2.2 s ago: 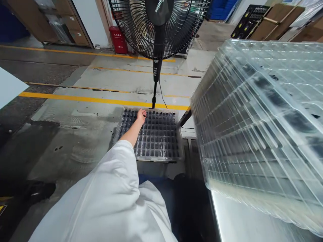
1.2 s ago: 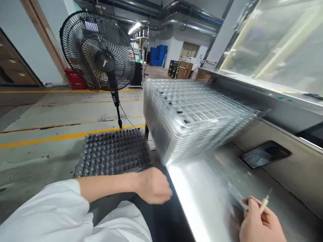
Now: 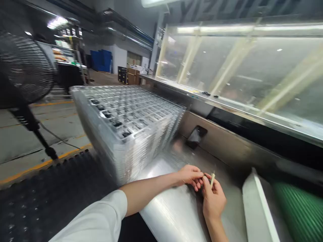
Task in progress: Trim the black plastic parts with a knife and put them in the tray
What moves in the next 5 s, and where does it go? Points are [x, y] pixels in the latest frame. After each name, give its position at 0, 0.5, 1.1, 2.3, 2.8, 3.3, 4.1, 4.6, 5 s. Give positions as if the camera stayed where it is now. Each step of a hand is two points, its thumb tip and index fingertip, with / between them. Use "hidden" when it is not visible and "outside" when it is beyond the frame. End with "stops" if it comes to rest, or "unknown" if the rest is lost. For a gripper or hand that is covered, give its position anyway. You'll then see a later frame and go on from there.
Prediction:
craft knife with cream handle: [212, 179] [212, 179] [213, 179] [219, 184] [219, 182] [217, 181] [216, 180] [217, 182] [209, 176]
small black plastic part: [204, 177] [201, 176] [203, 179] [206, 182] [207, 179] [205, 178] [204, 176] [204, 178] [201, 170]
left hand: [207, 175]/[202, 178] [203, 172]/[203, 180] [208, 176]/[202, 178] [211, 180]/[210, 182] [211, 177]/[208, 177] [211, 174]/[207, 178] [207, 177]/[207, 176] [208, 177]/[207, 178] [204, 171]/[203, 170]
right hand: [203, 176]/[204, 174] [207, 178]/[204, 176] [207, 178]/[205, 177] [213, 180]/[207, 183] [212, 178]/[208, 183] [210, 178]/[205, 176] [208, 176]/[205, 178] [207, 177]/[205, 180] [209, 178]/[202, 179]

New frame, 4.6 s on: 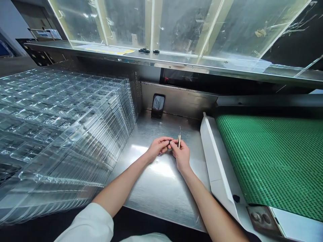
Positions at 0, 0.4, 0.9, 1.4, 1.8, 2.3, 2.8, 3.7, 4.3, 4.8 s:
craft knife with cream handle: [179, 140] [173, 139] [169, 142] [169, 142] [169, 142] [171, 142] [170, 141] [174, 142] [168, 145] [177, 140]
small black plastic part: [170, 143] [166, 137] [163, 135] [163, 134] [163, 134] [162, 134] [162, 134] [168, 144] [163, 144] [170, 143]
left hand: [171, 142]/[173, 140] [167, 137]/[168, 136] [163, 134]/[165, 131] [163, 134]/[164, 131] [163, 135]/[164, 132] [163, 135]/[165, 132] [162, 135]/[164, 132] [168, 141]/[168, 141] [165, 138]/[162, 137] [170, 141]/[172, 140]
right hand: [171, 141]/[172, 143] [173, 140]/[170, 143] [169, 143]/[167, 146] [169, 143]/[167, 145] [170, 143]/[168, 145] [171, 143]/[168, 145] [170, 143]/[168, 145] [170, 143]/[172, 143] [162, 146]/[165, 144] [172, 141]/[172, 145]

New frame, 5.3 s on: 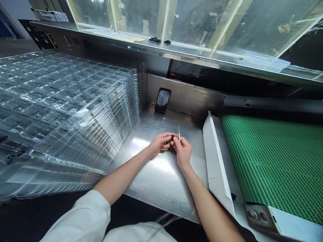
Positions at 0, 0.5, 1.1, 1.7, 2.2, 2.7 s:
craft knife with cream handle: [179, 135] [180, 137] [172, 138] stops
small black plastic part: [173, 138] [169, 133] [166, 129] stops
left hand: [174, 138]/[177, 136] [170, 134]/[172, 131] [166, 130]/[168, 127] stops

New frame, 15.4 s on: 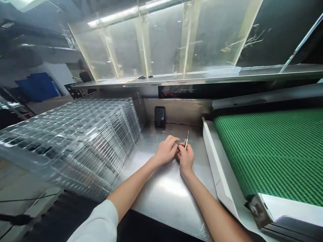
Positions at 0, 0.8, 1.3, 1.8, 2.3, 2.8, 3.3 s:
craft knife with cream handle: [186, 142] [179, 142] stops
left hand: [175, 145]/[180, 142] [174, 143]/[176, 144] [167, 142]/[167, 146] [174, 146]/[176, 144] stops
right hand: [178, 144]/[180, 145] [173, 144]/[174, 147] [172, 143]/[171, 148] [172, 144]/[174, 152] [172, 144]/[175, 147] stops

